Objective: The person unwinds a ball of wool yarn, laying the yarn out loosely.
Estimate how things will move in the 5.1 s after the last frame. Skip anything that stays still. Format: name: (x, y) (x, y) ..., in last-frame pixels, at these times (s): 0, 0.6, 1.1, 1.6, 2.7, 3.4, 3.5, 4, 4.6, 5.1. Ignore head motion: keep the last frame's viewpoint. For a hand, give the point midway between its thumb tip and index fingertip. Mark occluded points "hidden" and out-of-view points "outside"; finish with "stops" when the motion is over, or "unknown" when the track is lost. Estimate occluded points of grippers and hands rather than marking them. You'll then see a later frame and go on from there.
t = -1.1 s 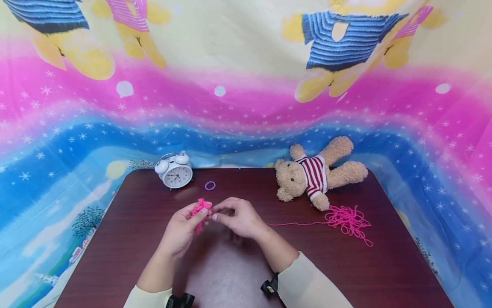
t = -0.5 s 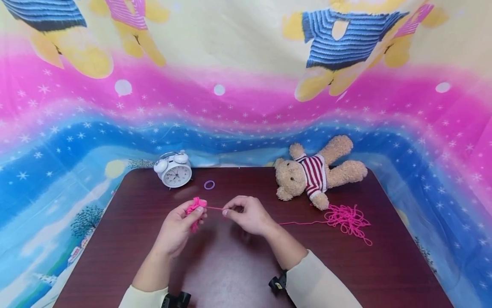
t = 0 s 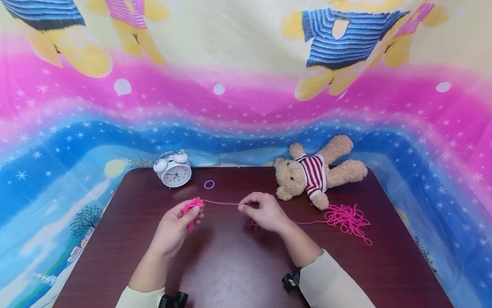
pink wool yarn: (193, 208) (188, 208) (186, 207) (182, 208) (169, 212) (159, 214) (157, 214) (150, 217) (131, 219) (114, 220)
left hand: (197, 205) (192, 204) (190, 203) (186, 204) (176, 204) (165, 206) (164, 206) (157, 207) (137, 208) (118, 207)
right hand: (236, 207) (254, 206) (269, 205) (286, 207) (325, 208) (348, 207) (351, 207) (362, 208) (368, 209) (370, 211)

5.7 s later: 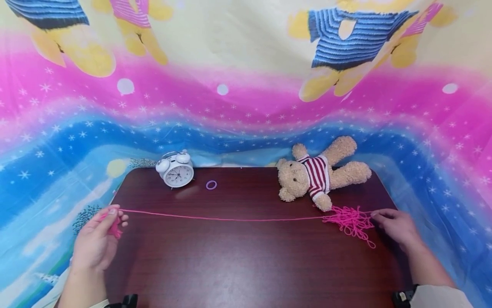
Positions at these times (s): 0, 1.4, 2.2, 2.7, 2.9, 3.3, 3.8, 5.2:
pink wool yarn: (113, 221) (134, 215) (148, 212) (159, 211) (164, 211) (175, 209) (187, 208) (204, 207)
left hand: (115, 209) (136, 202) (152, 200) (164, 199) (169, 199) (181, 198) (193, 197) (210, 198)
right hand: (368, 214) (341, 203) (316, 199) (292, 199) (284, 200) (265, 202) (248, 206) (228, 209)

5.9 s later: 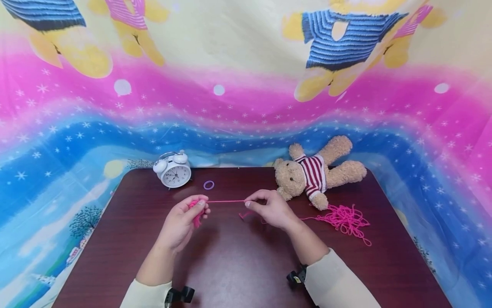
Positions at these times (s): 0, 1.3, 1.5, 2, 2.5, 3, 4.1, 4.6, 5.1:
pink wool yarn: (197, 210) (187, 213) (186, 213) (182, 211) (175, 213) (170, 212) (150, 216) (143, 217) (141, 218)
left hand: (203, 201) (193, 203) (193, 203) (190, 206) (184, 205) (179, 206) (159, 208) (152, 210) (148, 211)
right hand: (242, 203) (280, 197) (286, 198) (301, 199) (319, 197) (337, 199) (366, 201) (372, 202) (381, 204)

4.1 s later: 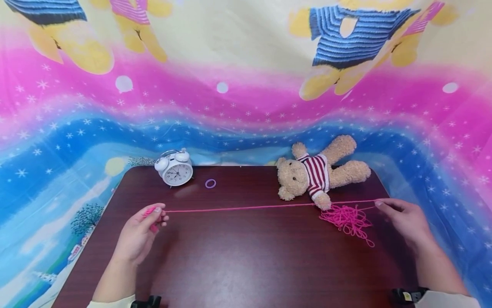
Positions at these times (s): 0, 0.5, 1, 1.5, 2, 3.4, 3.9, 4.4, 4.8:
pink wool yarn: (152, 215) (145, 216) (143, 217) (145, 216) (152, 217) (164, 216) (167, 214) (173, 213) (176, 212)
left hand: (161, 207) (153, 209) (150, 209) (152, 209) (158, 209) (169, 207) (173, 206) (178, 204) (181, 204)
right hand: (370, 202) (376, 203) (385, 205) (378, 207) (357, 206) (321, 205) (303, 203) (284, 204) (269, 203)

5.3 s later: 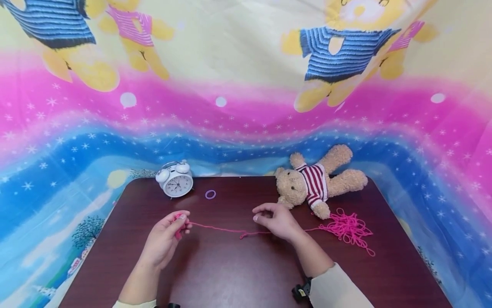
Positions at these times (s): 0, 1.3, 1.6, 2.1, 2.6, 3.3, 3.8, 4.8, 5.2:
pink wool yarn: (181, 222) (203, 218) (204, 219) (203, 219) (202, 219) (202, 219) (197, 219) (194, 221) (191, 221)
left hand: (186, 214) (207, 212) (208, 212) (207, 213) (205, 213) (202, 213) (198, 213) (193, 214) (190, 214)
right hand: (249, 216) (211, 223) (210, 222) (217, 220) (226, 215) (242, 209) (255, 206) (284, 203) (296, 203)

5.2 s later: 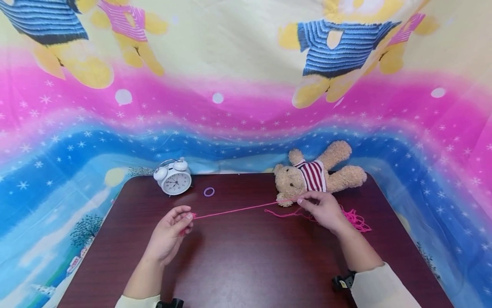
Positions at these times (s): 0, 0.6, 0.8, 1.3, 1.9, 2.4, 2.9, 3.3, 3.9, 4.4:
pink wool yarn: (189, 219) (188, 219) (187, 219) (183, 220) (176, 222) (170, 225) (166, 227) (166, 227) (169, 227) (172, 226)
left hand: (188, 212) (185, 212) (183, 213) (179, 213) (172, 215) (166, 217) (162, 218) (161, 218) (165, 218) (168, 217)
right hand: (294, 200) (313, 200) (322, 200) (339, 202) (356, 204) (368, 206) (381, 207) (385, 208) (363, 208) (341, 210)

